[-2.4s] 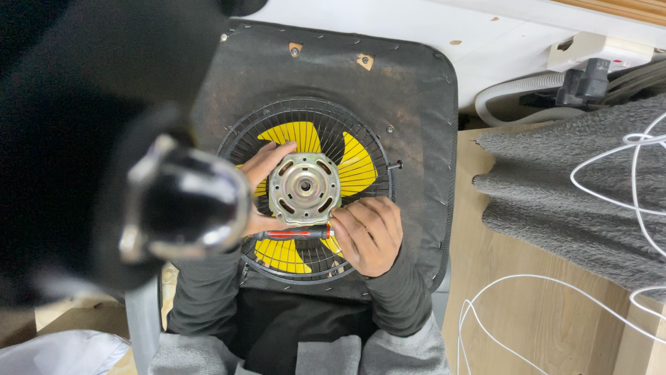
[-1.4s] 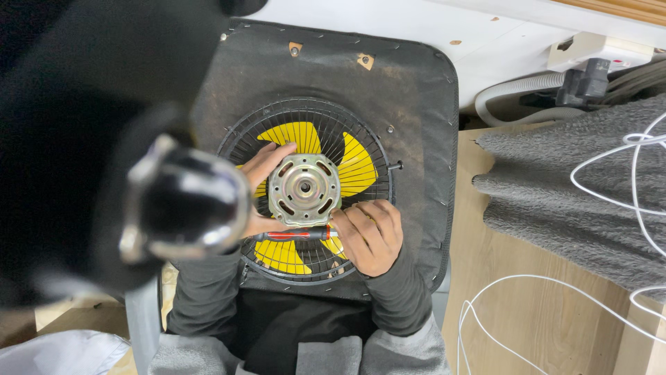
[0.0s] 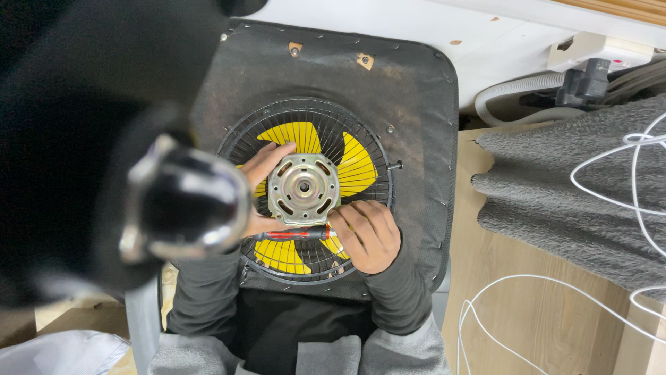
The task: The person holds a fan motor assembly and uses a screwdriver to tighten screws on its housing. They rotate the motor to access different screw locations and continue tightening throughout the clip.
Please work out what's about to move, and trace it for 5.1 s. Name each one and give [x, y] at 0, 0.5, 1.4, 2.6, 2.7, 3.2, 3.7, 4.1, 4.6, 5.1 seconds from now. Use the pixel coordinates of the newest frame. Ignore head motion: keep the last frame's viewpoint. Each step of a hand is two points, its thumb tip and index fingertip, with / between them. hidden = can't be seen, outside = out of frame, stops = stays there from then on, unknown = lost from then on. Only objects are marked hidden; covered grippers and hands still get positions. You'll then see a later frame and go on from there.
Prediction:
fan motor assembly with wire guard and yellow blades: [304, 189] [302, 189] [303, 190] [305, 192] [306, 193] [304, 197] [304, 196] [306, 199] [308, 201] [306, 204]
right hand: [337, 226]/[334, 208] [336, 222]/[333, 210] [335, 221]/[333, 217] [318, 230]/[333, 158] [317, 234]/[332, 158] [318, 232]/[333, 163] [318, 234]/[336, 166] [318, 233]/[334, 162] [317, 237]/[333, 167] [317, 237]/[332, 169]

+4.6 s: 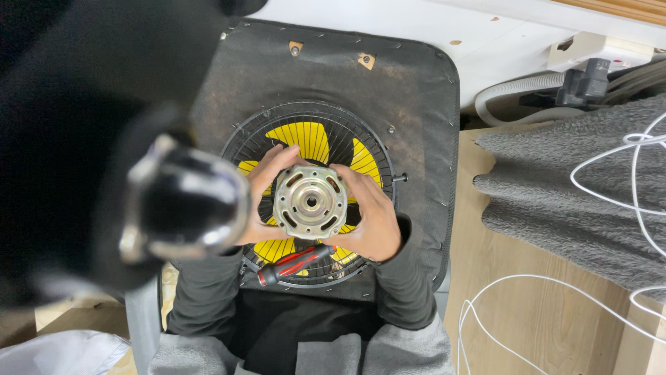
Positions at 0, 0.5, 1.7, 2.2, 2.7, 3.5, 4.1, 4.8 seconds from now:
left hand: [301, 235]/[292, 148] [307, 237]/[286, 139] [307, 238]/[294, 158] [304, 240]/[294, 152] [303, 241]/[295, 153] [292, 234]/[288, 154] [290, 238]/[287, 157] [257, 190]/[277, 155]
right hand: [320, 237]/[336, 166] [320, 237]/[335, 169] [321, 238]/[337, 173] [333, 238]/[339, 167] [331, 239]/[341, 169] [332, 240]/[341, 174] [340, 238]/[351, 201] [324, 240]/[330, 231]

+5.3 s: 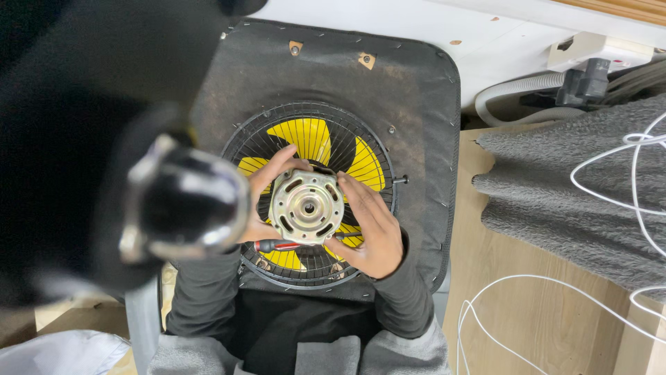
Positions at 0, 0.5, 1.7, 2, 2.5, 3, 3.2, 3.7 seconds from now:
left hand: [293, 242]/[285, 156] [305, 244]/[289, 146] [300, 235]/[290, 154] [295, 240]/[283, 152] [295, 241]/[283, 148] [305, 236]/[282, 145] stops
right hand: [325, 237]/[344, 175] [332, 241]/[342, 172] [329, 242]/[336, 231] [331, 236]/[335, 230] stops

